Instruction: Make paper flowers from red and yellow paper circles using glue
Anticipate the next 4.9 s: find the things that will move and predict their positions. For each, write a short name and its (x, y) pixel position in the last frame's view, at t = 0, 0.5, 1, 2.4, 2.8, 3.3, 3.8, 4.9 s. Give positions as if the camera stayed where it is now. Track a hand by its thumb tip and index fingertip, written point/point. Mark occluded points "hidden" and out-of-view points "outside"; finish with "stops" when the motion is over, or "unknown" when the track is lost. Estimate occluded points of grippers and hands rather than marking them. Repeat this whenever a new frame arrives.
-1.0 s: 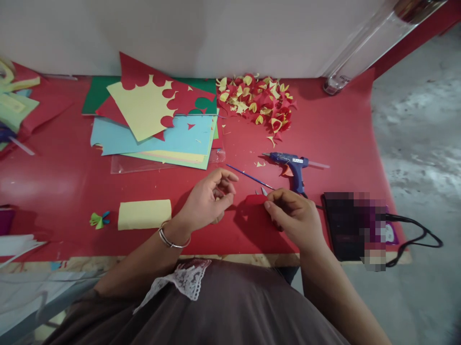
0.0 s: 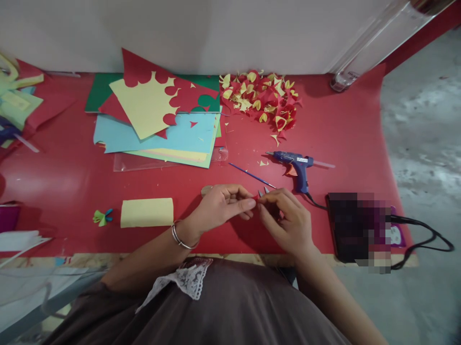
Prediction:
red paper circle: (256, 199) (255, 199) (255, 198) (253, 206) (255, 203) (248, 195) (243, 193) hidden
yellow paper circle: hidden hidden hidden hidden hidden (225, 202) (226, 203) (242, 199)
left hand: (263, 207)/(253, 204) (257, 205)/(252, 205) (257, 204)/(251, 207) (262, 214)/(250, 218) (261, 208)/(245, 218) (214, 177)/(218, 173) (225, 199)/(224, 200) (252, 206)/(240, 199)
right hand: (262, 205)/(258, 207) (259, 202)/(260, 207) (258, 201)/(259, 206) (257, 204)/(258, 210) (259, 201)/(260, 207) (257, 197)/(255, 200) (253, 200)/(247, 199) (253, 203)/(249, 205)

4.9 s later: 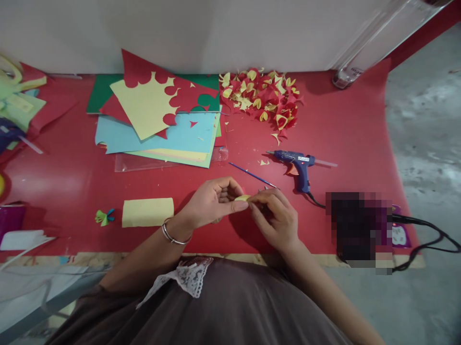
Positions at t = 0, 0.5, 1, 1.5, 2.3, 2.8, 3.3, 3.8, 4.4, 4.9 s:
left hand: (252, 206)/(240, 199) (250, 200)/(238, 196) (249, 198)/(240, 198) (251, 198)/(242, 199) (243, 198)/(241, 199) (244, 198)/(239, 199) (248, 199)/(239, 200) (239, 187)/(238, 188) (241, 196)/(235, 197) (223, 171)/(224, 167)
right hand: (253, 203)/(249, 205) (250, 200)/(253, 201) (250, 200)/(249, 203) (251, 197)/(250, 204) (248, 199)/(249, 205) (251, 200)/(252, 206) (251, 200)/(252, 205) (252, 197)/(255, 203) (243, 193)/(245, 200) (245, 189)/(247, 195)

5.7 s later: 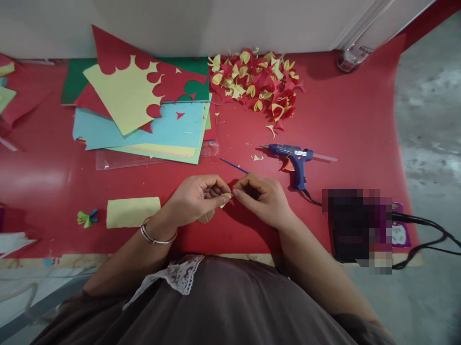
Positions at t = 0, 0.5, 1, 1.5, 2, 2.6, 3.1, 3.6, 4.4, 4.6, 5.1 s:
yellow paper circle: (226, 199) (224, 188) (224, 185) (232, 185) (230, 188) (229, 192) (227, 194) (233, 197) (241, 180) (240, 181) (235, 185)
left hand: (233, 200)/(228, 197) (235, 185)/(220, 184) (232, 182)/(218, 181) (235, 188)/(233, 185) (235, 193)/(235, 188) (233, 197)/(230, 188) (233, 198)/(232, 187) (233, 200)/(237, 186) (227, 190)/(237, 187) (230, 184)/(234, 187) (236, 187)/(233, 187)
right hand: (234, 189)/(237, 195) (232, 196)/(225, 193) (232, 196)/(223, 193) (236, 188)/(234, 189) (234, 188)/(237, 190) (233, 191)/(234, 193) (233, 193)/(235, 197) (233, 193)/(237, 199) (246, 181)/(247, 185) (246, 181)/(246, 185) (241, 186)/(242, 187)

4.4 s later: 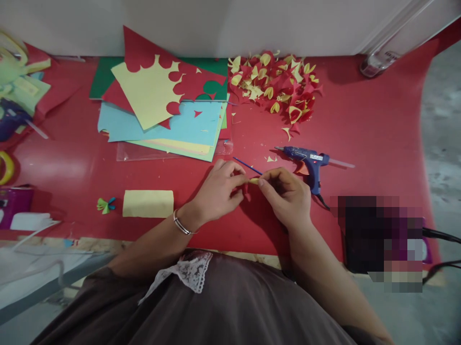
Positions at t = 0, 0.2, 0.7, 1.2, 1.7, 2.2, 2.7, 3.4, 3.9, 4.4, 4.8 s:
red paper circle: (247, 186) (246, 186) (247, 181) (243, 179) (244, 179) (243, 177) (246, 174) (248, 186) (237, 169) (231, 166) (237, 162)
yellow paper circle: (254, 180) (254, 180) (249, 184) (246, 185) (247, 185) (246, 186) (248, 183) (248, 195) (239, 177) (236, 174) (237, 173)
blue hot glue gun: (309, 160) (309, 160) (309, 160) (309, 160) (309, 160) (309, 160) (309, 160) (309, 160) (307, 160) (302, 157) (285, 164)
left hand: (239, 188)/(249, 186) (242, 183)/(246, 186) (250, 186)/(247, 186) (247, 181)/(245, 184) (244, 179)/(246, 183) (245, 177)/(244, 183) (248, 188)/(240, 176) (244, 191)/(249, 188) (235, 176)/(239, 172) (231, 173)/(236, 169) (230, 173)/(238, 168)
right hand: (260, 181)/(260, 185) (260, 181)/(260, 185) (256, 185)/(255, 187) (251, 188)/(249, 187) (250, 190)/(252, 186) (249, 187)/(250, 189) (251, 184)/(252, 189) (256, 181)/(255, 189) (296, 171)/(311, 171) (294, 174)/(312, 172) (282, 178)/(295, 178)

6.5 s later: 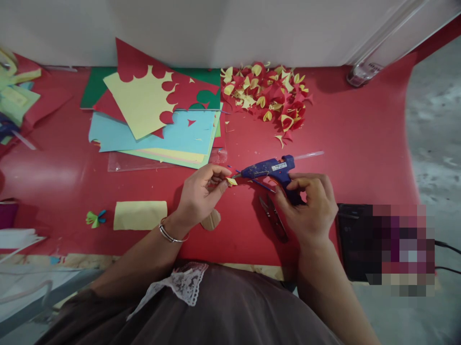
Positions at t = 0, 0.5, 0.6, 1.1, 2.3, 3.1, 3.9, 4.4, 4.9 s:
red paper circle: (231, 175) (229, 172) (229, 172) (228, 174) (238, 195) (241, 192) stops
yellow paper circle: (231, 181) (229, 180) (228, 179) (228, 180) (237, 199) (241, 196) hidden hidden hidden
blue hot glue gun: (275, 171) (276, 170) (276, 170) (285, 166) (298, 167) stops
left hand: (229, 182)/(229, 176) (226, 180)/(227, 163) (227, 179)/(229, 170) (231, 181)/(225, 175) (242, 204)/(235, 195) (242, 200)/(233, 193) (243, 198)/(236, 195) (243, 195)/(235, 195) (243, 195)/(239, 189)
right hand: (279, 186)/(288, 190) (279, 186)/(288, 190) (279, 186)/(288, 190) (286, 182)/(298, 184) (244, 199)/(244, 203) (247, 196)/(248, 202) (242, 200)/(244, 203) stops

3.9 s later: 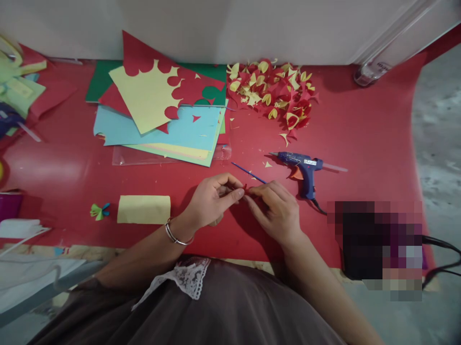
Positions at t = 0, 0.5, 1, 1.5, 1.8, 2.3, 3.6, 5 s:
yellow paper circle: hidden hidden hidden hidden hidden (244, 187) (253, 185) hidden
left hand: (247, 194)/(240, 192) (247, 191)/(239, 191) (248, 191)/(243, 185) (246, 192)/(241, 189) (241, 191)/(241, 188) (236, 190)/(243, 184) (221, 168)/(228, 156) (247, 187)/(243, 169)
right hand: (246, 196)/(247, 199) (244, 197)/(246, 198) (245, 197)/(246, 198) (244, 197)/(245, 198) (246, 196)/(246, 198) (250, 192)/(248, 197) (260, 187)/(258, 191) (252, 192)/(249, 196)

